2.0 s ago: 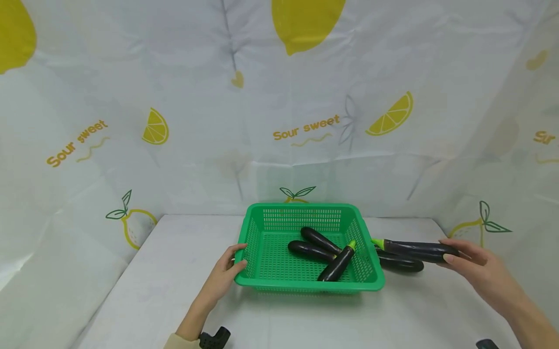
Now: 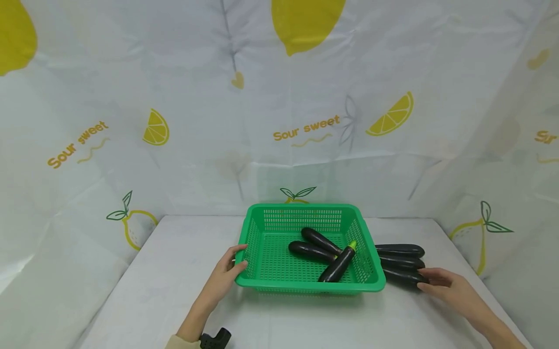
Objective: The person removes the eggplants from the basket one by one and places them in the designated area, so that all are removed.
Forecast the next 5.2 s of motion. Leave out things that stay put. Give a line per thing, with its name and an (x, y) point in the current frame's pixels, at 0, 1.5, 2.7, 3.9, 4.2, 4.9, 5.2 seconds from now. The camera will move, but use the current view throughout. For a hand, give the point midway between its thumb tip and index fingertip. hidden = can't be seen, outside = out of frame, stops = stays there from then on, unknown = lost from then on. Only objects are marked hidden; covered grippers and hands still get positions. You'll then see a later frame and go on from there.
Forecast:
left hand: (253, 254) (254, 254) (246, 247) (297, 229) (308, 219) (313, 217) (312, 225)
right hand: (425, 278) (393, 262) (378, 257) stops

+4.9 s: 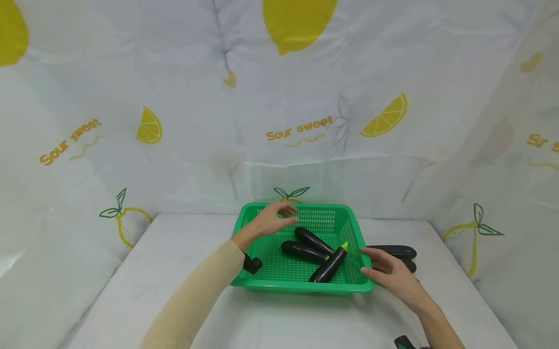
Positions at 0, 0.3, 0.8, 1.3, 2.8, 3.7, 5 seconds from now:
dark purple eggplant: (304, 251) (304, 251) (304, 251) (305, 252) (296, 234) (275, 236) (217, 213)
left hand: (304, 217) (305, 225) (307, 235) (306, 246) (298, 227) (274, 228) (210, 209)

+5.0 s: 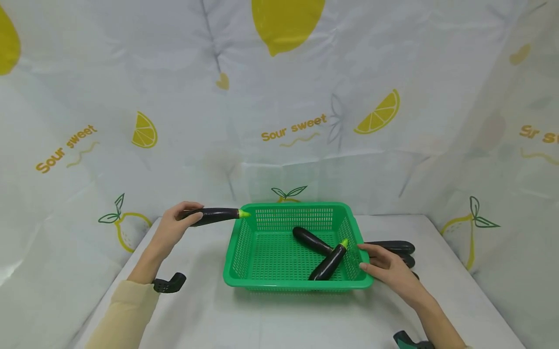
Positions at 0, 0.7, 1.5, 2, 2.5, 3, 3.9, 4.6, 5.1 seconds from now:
dark purple eggplant: (214, 214) (194, 221) (205, 241) (216, 244) stops
left hand: (207, 211) (186, 218) (201, 236) (213, 238) (218, 240) (215, 234) (226, 217) (251, 218) (279, 227)

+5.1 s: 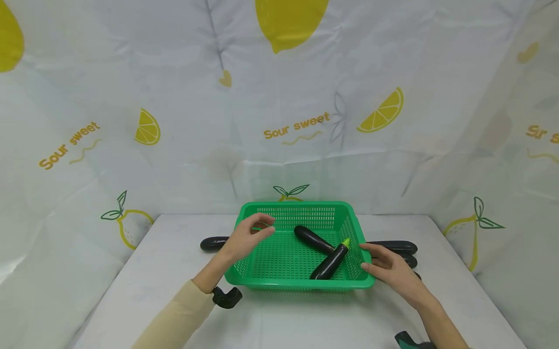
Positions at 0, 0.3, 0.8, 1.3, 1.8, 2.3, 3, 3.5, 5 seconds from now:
dark purple eggplant: (331, 262) (331, 262) (331, 262) (331, 262) (331, 262) (333, 261) (328, 253) (322, 250) (264, 228)
left hand: (281, 225) (298, 235) (315, 245) (330, 256) (335, 265) (337, 267) (332, 257) (319, 248) (252, 218)

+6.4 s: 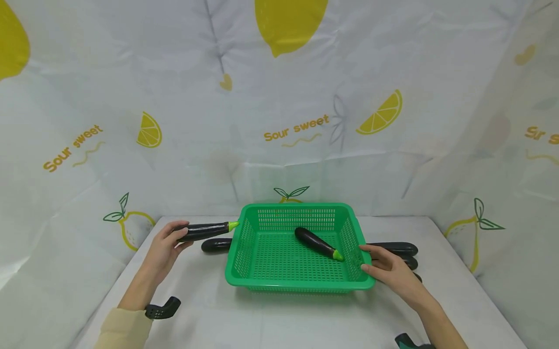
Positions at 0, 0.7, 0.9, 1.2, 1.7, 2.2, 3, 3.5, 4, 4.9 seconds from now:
dark purple eggplant: (205, 231) (198, 245) (199, 250) (202, 254) (212, 257) (216, 258) (214, 254) stops
left hand: (194, 226) (186, 240) (188, 245) (194, 250) (205, 252) (212, 252) (205, 253) (204, 249) (204, 239) (250, 218)

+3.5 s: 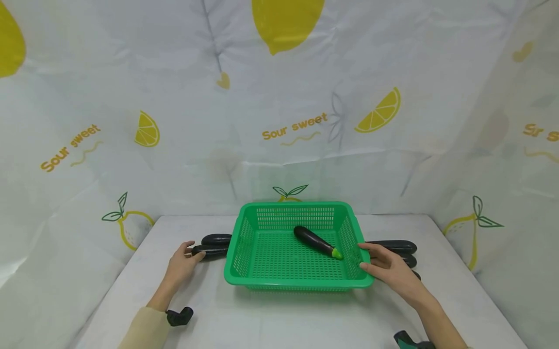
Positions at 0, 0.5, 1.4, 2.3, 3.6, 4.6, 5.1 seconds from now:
dark purple eggplant: (317, 242) (317, 242) (317, 242) (317, 242) (318, 244) (313, 241) (304, 232)
left hand: (203, 248) (203, 238) (249, 217) (295, 209) (319, 232) (317, 239) (309, 230)

